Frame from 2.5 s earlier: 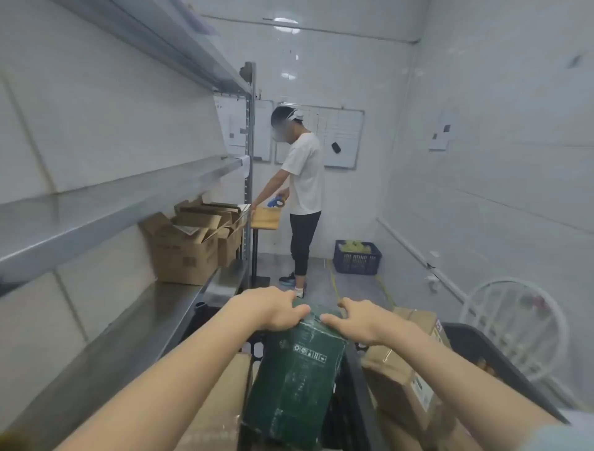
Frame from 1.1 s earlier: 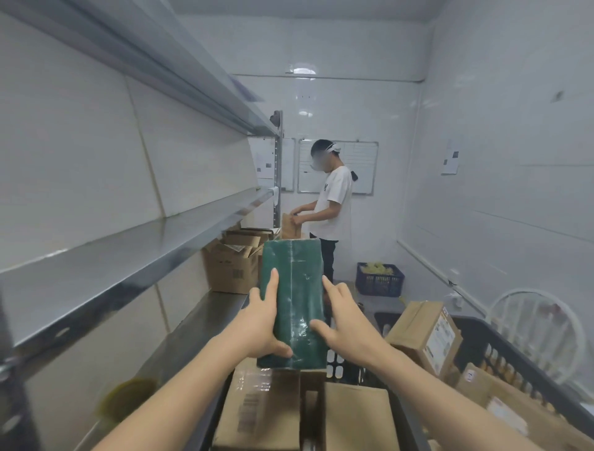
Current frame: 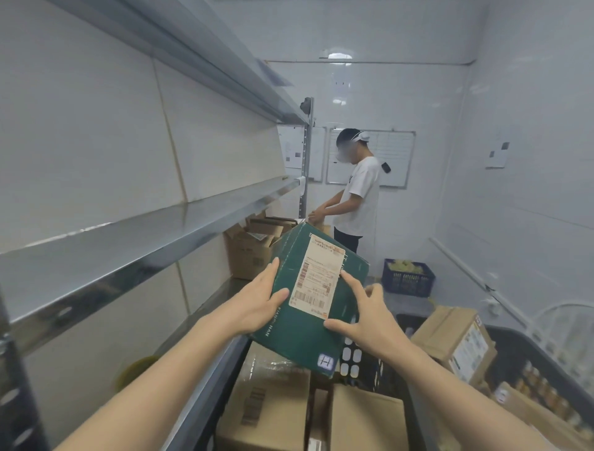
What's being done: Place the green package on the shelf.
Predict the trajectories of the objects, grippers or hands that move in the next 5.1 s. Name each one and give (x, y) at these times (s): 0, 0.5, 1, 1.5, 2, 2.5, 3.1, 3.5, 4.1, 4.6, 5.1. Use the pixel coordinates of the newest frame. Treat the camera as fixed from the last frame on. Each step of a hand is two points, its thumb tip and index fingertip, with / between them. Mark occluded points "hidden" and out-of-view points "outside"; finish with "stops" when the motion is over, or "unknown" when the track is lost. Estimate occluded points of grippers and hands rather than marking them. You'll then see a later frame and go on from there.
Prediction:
green package: (311, 296) (327, 302) (345, 313) (345, 330) (352, 332) (357, 321) (353, 319) (348, 309) (318, 322) (327, 322) (362, 396)
left hand: (289, 288)/(277, 254) (294, 304)/(286, 263) (323, 341)/(309, 275) (309, 343)/(316, 292) (336, 353)/(314, 298) (356, 352)/(335, 281) (354, 369)/(330, 278) (344, 351)/(312, 260) (313, 367)/(283, 270) (320, 378)/(287, 267) outside/(292, 314)
right hand: (323, 321)/(342, 269) (334, 322)/(352, 256) (353, 332)/(370, 266) (354, 359)/(358, 296) (364, 346)/(368, 289) (376, 336)/(389, 280) (362, 339)/(383, 273) (360, 330)/(384, 268) (333, 356)/(352, 282) (342, 362)/(364, 276) outside/(400, 306)

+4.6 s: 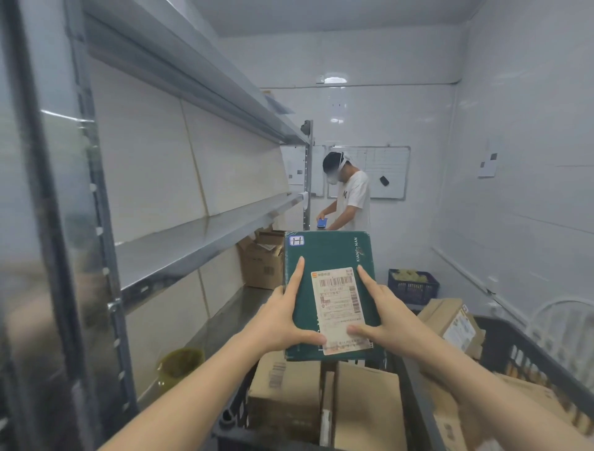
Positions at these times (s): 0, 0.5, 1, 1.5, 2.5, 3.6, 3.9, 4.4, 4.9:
green package: (332, 296) (356, 322) outside hidden hidden hidden hidden hidden hidden
left hand: (329, 337)/(301, 255) (359, 384)/(310, 267) unknown
right hand: (345, 325)/(359, 261) (378, 367)/(380, 268) outside/(353, 338) unknown

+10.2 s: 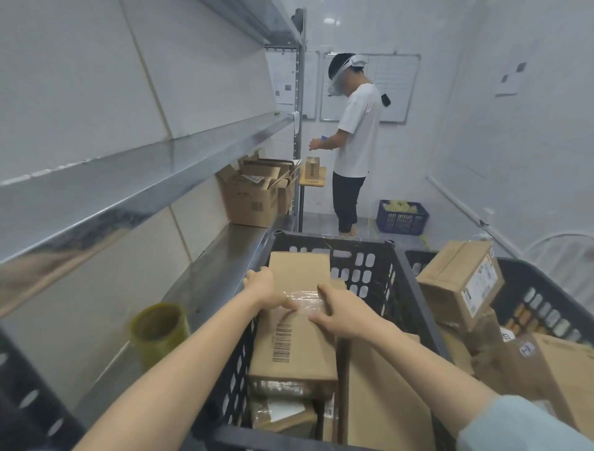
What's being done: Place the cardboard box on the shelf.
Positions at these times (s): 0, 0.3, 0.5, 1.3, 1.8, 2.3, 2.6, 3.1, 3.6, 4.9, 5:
brown cardboard box with scribbled label: (297, 321) (308, 284) (312, 285) (299, 315) (323, 310) (326, 308) (329, 283) (323, 273) (308, 271) (316, 300) (318, 300)
left hand: (301, 304)/(271, 278) (291, 262)/(278, 233) (295, 265)/(279, 231) (294, 302)/(293, 277) (303, 278)/(310, 281) (310, 280)/(316, 271) (311, 267)/(318, 246) (313, 268)/(300, 248) (308, 282)/(284, 250) (310, 322)/(293, 258) (310, 322)/(294, 259)
right hand: (308, 313)/(320, 287) (305, 292)/(327, 250) (297, 297)/(330, 250) (300, 317)/(305, 277) (303, 298)/(349, 271) (300, 287)/(347, 268) (312, 268)/(349, 241) (326, 259)/(348, 232) (316, 281)/(336, 230) (334, 306)/(321, 254) (335, 301)/(323, 250)

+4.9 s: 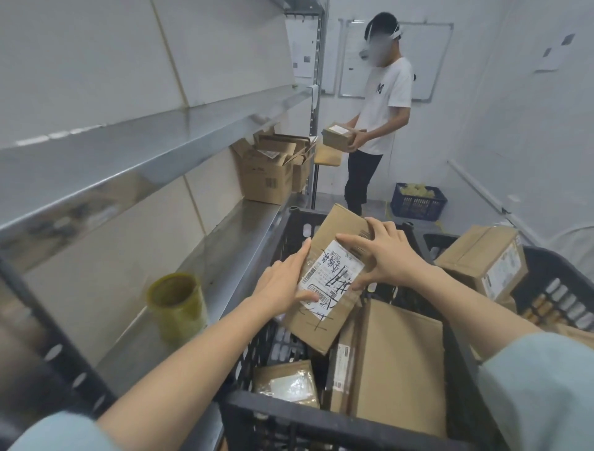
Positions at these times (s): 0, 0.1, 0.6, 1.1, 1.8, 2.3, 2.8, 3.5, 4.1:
brown cardboard box with scribbled label: (331, 277) (333, 278) (337, 279) (347, 265) (340, 271) (344, 263) (347, 224) (353, 225) (376, 212)
left hand: (323, 299)/(308, 235) (323, 299)/(309, 236) (324, 300)/(312, 235) (326, 269)/(335, 226) (322, 291)/(319, 249) (350, 286)/(326, 247) (371, 271)/(339, 206) (345, 292)/(335, 193) (358, 305)/(354, 166)
right hand: (348, 285)/(338, 232) (350, 280)/(340, 229) (354, 278)/(341, 222) (375, 276)/(383, 208) (368, 276)/(373, 244) (370, 264)/(372, 235) (373, 239)/(377, 202) (352, 268)/(376, 192) (382, 274)/(416, 176)

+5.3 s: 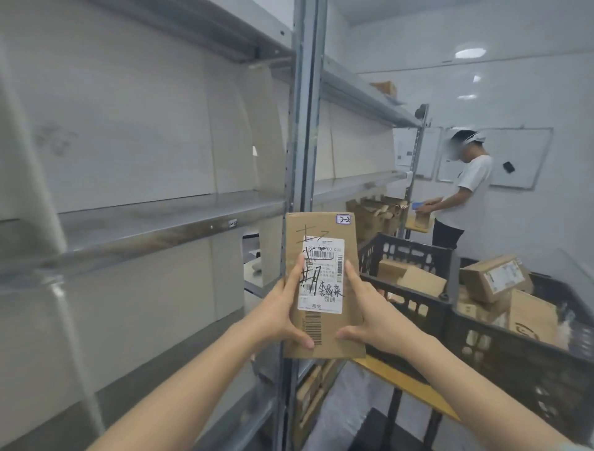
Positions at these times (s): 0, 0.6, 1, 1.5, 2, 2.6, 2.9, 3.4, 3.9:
brown cardboard box with scribbled label: (323, 285) outside hidden hidden hidden hidden hidden hidden hidden
left hand: (318, 345)/(302, 251) outside/(30, 438) unknown
right hand: (330, 334)/(350, 255) outside/(151, 420) unknown

